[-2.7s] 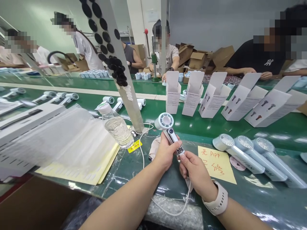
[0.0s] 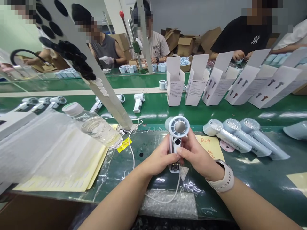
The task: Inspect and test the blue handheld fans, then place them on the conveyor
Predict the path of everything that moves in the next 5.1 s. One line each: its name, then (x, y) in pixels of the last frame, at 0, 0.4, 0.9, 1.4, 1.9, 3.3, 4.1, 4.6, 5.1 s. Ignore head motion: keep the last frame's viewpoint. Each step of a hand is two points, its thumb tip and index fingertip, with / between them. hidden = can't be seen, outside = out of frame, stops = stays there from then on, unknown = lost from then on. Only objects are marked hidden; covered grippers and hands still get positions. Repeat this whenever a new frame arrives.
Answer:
light blue handheld fan: (177, 142) (177, 142) (177, 142) (178, 148) (170, 157) (161, 171) (160, 168) (170, 151) (170, 153)
off-white wiping cloth: (185, 145) (186, 150) (186, 157) (188, 153) (191, 150) stops
bubble wrap bag: (70, 155) (70, 155) (70, 155) (70, 155) (70, 155) (70, 155) (70, 155) (65, 157) (61, 154)
left hand: (184, 155)/(181, 141) (184, 154)/(182, 141) (182, 154)/(183, 142) (170, 166)/(167, 140) (80, 185)/(90, 178) (151, 149)/(149, 154) (126, 154)/(127, 145) (51, 173)/(62, 169) (39, 164)/(48, 158)
right hand: (174, 148)/(176, 123) (174, 146)/(176, 123) (175, 143)/(176, 123) (175, 147)/(175, 131) (168, 161)/(169, 133) (164, 186)/(160, 141) (163, 172)/(161, 143) (166, 159)/(168, 145) (165, 162)/(168, 145)

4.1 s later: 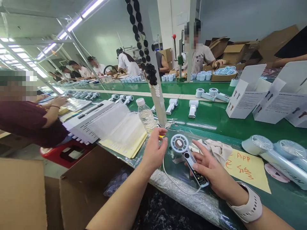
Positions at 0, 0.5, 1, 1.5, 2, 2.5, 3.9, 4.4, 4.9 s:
light blue handheld fan: (188, 158) (200, 147) (199, 148) (198, 147) (198, 147) (196, 148) (187, 147) (150, 164) (113, 180)
bubble wrap bag: (126, 131) (124, 130) (126, 127) (145, 140) (155, 148) (155, 150) (174, 132) (143, 152) (110, 173)
left hand: (163, 137)/(165, 132) (117, 137)/(121, 137) (118, 127)/(121, 126) (168, 148)/(164, 137) (173, 155)/(173, 158) (174, 153)/(176, 152) (178, 154)/(189, 143) unknown
right hand: (191, 160)/(191, 140) (196, 150)/(199, 143) (194, 153)/(198, 143) (193, 156)/(198, 143) (193, 154)/(197, 143) (192, 156)/(196, 144) (197, 143)/(184, 157) (211, 138)/(198, 143) (198, 156)/(195, 154)

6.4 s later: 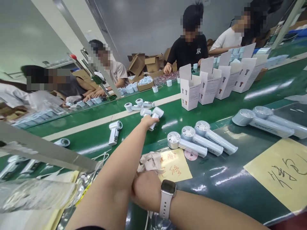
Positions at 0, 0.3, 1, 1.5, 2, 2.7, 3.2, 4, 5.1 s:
light blue handheld fan: hidden (117, 149) (84, 191) (77, 195) (80, 192) (68, 202) (81, 192) (106, 212) (95, 219)
light blue handheld fan: hidden (123, 147) (64, 200) (45, 208) (54, 205) (28, 220) (54, 204) (99, 220) outside
off-white wiping cloth: (150, 162) (150, 162) (150, 162) (150, 162) (150, 162) (150, 162) (150, 162) (152, 159) (158, 156)
right hand: (130, 192)/(131, 188) (136, 180)/(134, 181) (123, 207)/(137, 210) (124, 202)/(135, 208) (123, 206)/(134, 214) (127, 192)/(138, 202) (132, 193)/(141, 202) (150, 152)/(151, 145) (153, 147)/(153, 143)

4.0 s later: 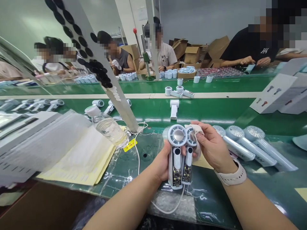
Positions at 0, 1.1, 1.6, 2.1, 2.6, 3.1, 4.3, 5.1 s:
light blue handheld fan: (176, 155) (174, 154) (165, 134) (162, 132) (164, 133) (164, 135) (168, 138) (168, 140)
light blue handheld fan: (189, 153) (188, 152) (191, 133) (189, 135) (189, 134) (188, 139) (190, 139) (196, 142)
off-white wiping cloth: (197, 137) (199, 138) (180, 142) stops
left hand: (164, 138)/(183, 155) (162, 139)/(180, 157) (166, 137)/(171, 134) (172, 142)/(170, 131) (173, 144)/(171, 131) (170, 140)/(170, 131) (166, 135)/(168, 133) (173, 140)/(174, 140)
right hand: (195, 131)/(193, 127) (197, 128)/(191, 127) (180, 149)/(179, 134) (185, 145)/(183, 141) (184, 145)/(180, 137) (184, 142)/(181, 146) (196, 129)/(182, 134) (198, 132)/(191, 139)

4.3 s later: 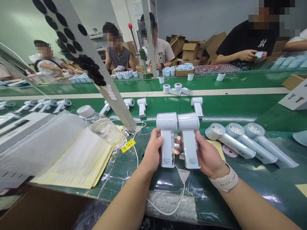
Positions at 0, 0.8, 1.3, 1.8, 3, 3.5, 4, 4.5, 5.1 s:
light blue handheld fan: (167, 138) (166, 140) (175, 139) (176, 139) (151, 139) (167, 147) (170, 154) (173, 162) (174, 159)
light blue handheld fan: (189, 139) (195, 141) (196, 136) (195, 139) (247, 145) (198, 143) (182, 153) (186, 152) (186, 150)
left hand: (165, 135)/(166, 133) (172, 141)/(173, 140) (175, 141)/(175, 133) (175, 137)/(171, 139) (168, 144)/(164, 134) (158, 132)/(176, 136) unknown
right hand: (195, 128)/(181, 133) (198, 131)/(191, 139) (203, 128)/(196, 124) (195, 133)/(192, 128) (222, 152)/(212, 142) (192, 133)/(199, 123) (180, 152)/(169, 145) (187, 149)/(173, 157) (184, 150)/(174, 145)

